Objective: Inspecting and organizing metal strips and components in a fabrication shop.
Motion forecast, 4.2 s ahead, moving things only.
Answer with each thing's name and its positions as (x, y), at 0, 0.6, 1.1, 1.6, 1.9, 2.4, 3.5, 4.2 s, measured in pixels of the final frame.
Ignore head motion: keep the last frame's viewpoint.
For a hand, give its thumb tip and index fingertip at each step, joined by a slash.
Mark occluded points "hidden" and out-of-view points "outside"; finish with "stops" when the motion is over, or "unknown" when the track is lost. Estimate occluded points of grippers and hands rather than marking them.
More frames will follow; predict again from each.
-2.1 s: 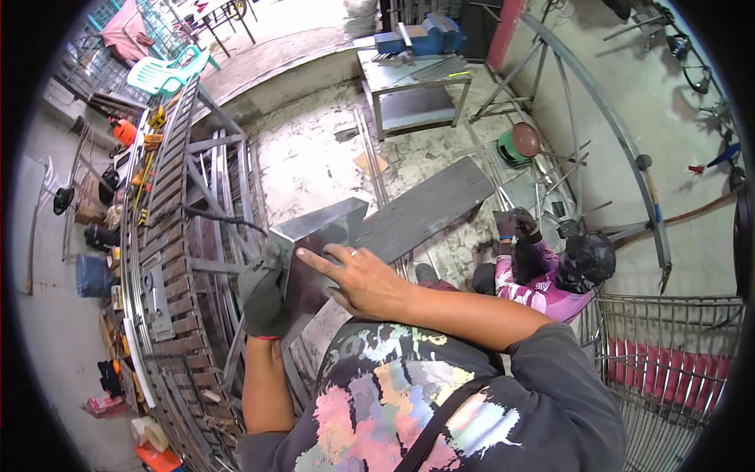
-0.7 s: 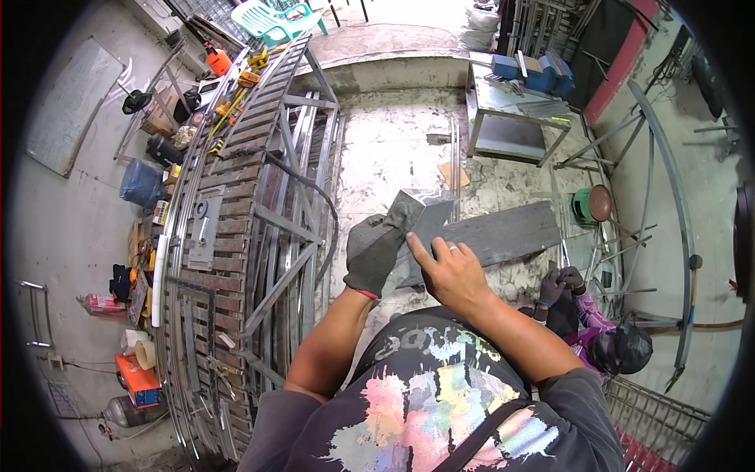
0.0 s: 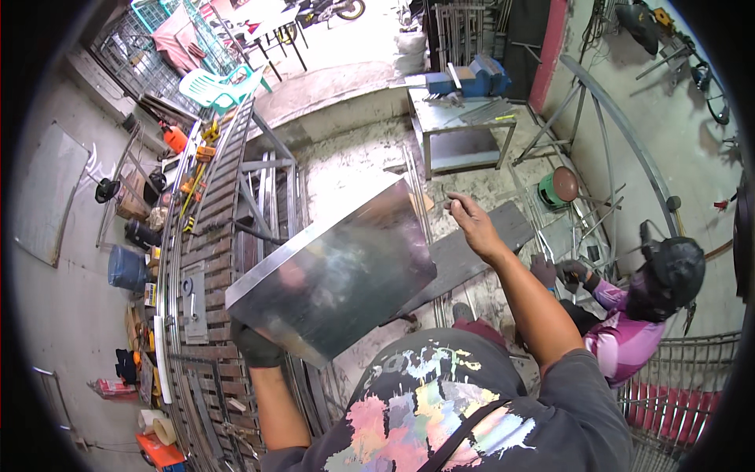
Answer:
shiny bent stainless steel sheet: (340, 271) (363, 280) (372, 281) (383, 260) (399, 241) (478, 202) (530, 247) (530, 247)
left hand: (246, 306)/(257, 290) (288, 306)/(286, 292) (282, 307)/(291, 293) (285, 277)/(303, 268) (295, 273)/(317, 268) (316, 343)/(331, 342) unknown
right hand: (452, 206)/(449, 199) (407, 183)/(399, 195) (417, 184)/(411, 196) (418, 180)/(417, 201) (406, 221)/(430, 232) (479, 212)/(486, 204) (486, 251)/(488, 251) (436, 324)/(438, 319)

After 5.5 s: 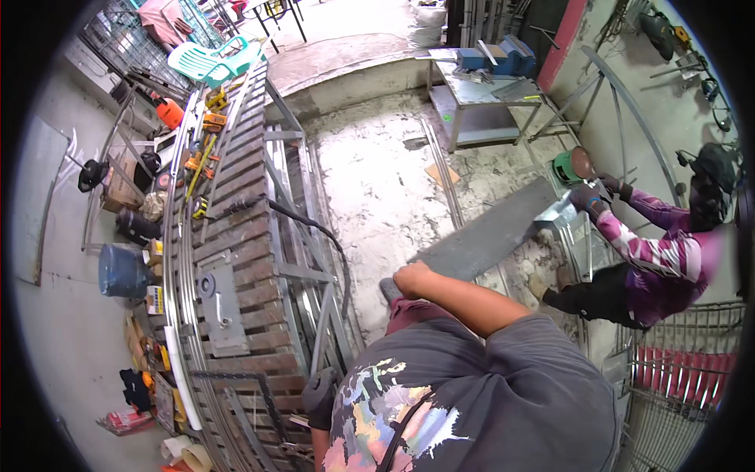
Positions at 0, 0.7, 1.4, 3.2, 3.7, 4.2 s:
left hand: (333, 375)/(335, 373) (288, 298)/(288, 303) (297, 281)/(303, 279) (296, 85)/(287, 93) outside outside
right hand: (407, 293)/(406, 287) (402, 256)/(406, 249) (459, 300)/(469, 302) (324, 19)/(327, 20) unknown

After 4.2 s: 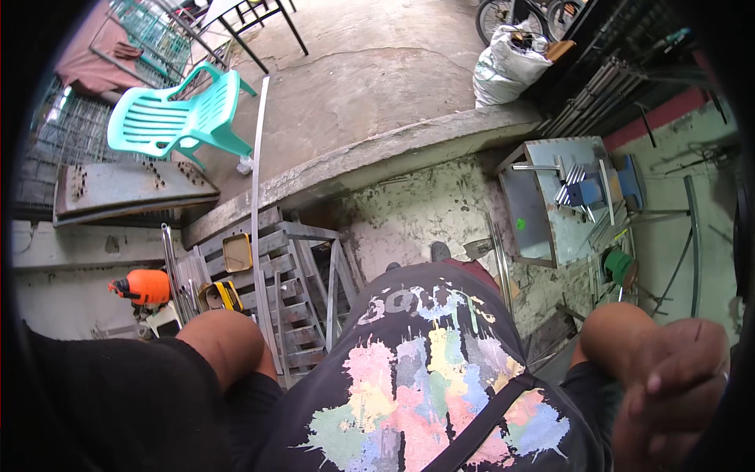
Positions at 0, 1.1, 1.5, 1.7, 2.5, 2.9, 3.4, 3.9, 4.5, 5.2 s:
left hand: outside/(90, 434) (189, 368)/(219, 317) (216, 404)/(251, 358) (225, 430)/(243, 387) outside outside (465, 464)/(455, 461) outside outside outside
right hand: outside/(658, 457) outside outside (610, 424)/(659, 435) unknown

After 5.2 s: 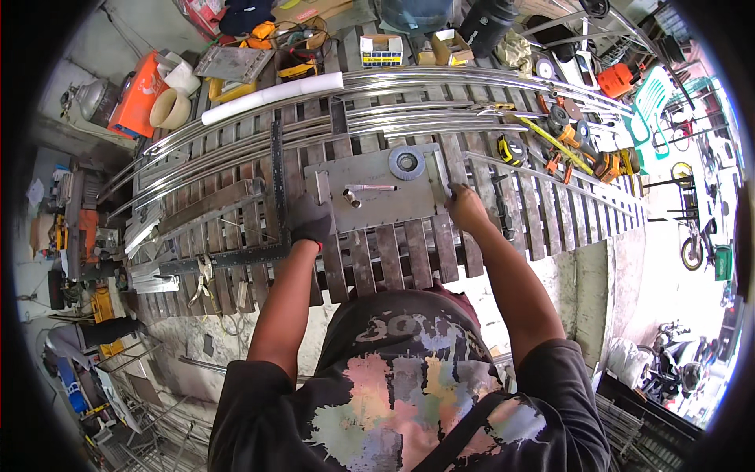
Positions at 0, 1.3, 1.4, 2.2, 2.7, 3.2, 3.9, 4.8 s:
flat gray metal tray: (380, 188) (399, 244) (398, 244) (404, 240) stops
small steel pipe elbow: (352, 197) (352, 197) (369, 262) (414, 261) (440, 249) (453, 248) (502, 252) (601, 340)
left hand: (328, 202)/(316, 206) (359, 272)/(356, 253) (364, 269)/(364, 254) (416, 274)/(416, 252) (437, 264)/(433, 233) (446, 263)/(448, 229) (412, 263)/(421, 231) (490, 320)/(497, 313)
right hand: (447, 199)/(452, 188) (466, 269)/(472, 259) (466, 272)/(472, 262) (443, 278)/(440, 240) (456, 262)/(451, 231) (477, 266)/(463, 232) (496, 246)/(482, 259) (602, 345)/(606, 326)

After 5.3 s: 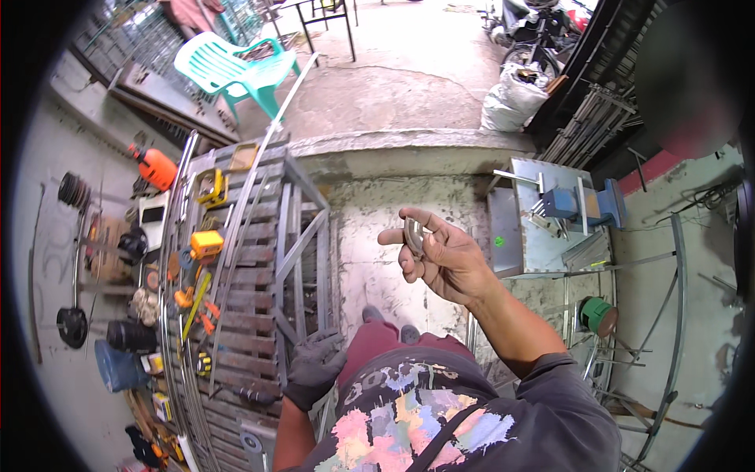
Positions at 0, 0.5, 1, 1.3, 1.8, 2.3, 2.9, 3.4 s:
small steel pipe elbow: (413, 235) (475, 115) (487, 219) hidden hidden hidden hidden hidden
left hand: (343, 354)/(340, 339) (367, 206)/(368, 196) (363, 158)/(362, 156) (364, 171)/(360, 175) (340, 301)/(339, 304) (409, 294)/(406, 296) (435, 362)/(430, 375) (456, 362)/(460, 360)
right hand: (431, 233)/(404, 212) (489, 112)/(470, 103) (480, 205)/(478, 205) (531, 120)/(529, 128) (449, 198)/(450, 200) (466, 137)/(468, 138) (374, 237)/(366, 236) (361, 222)/(360, 217)

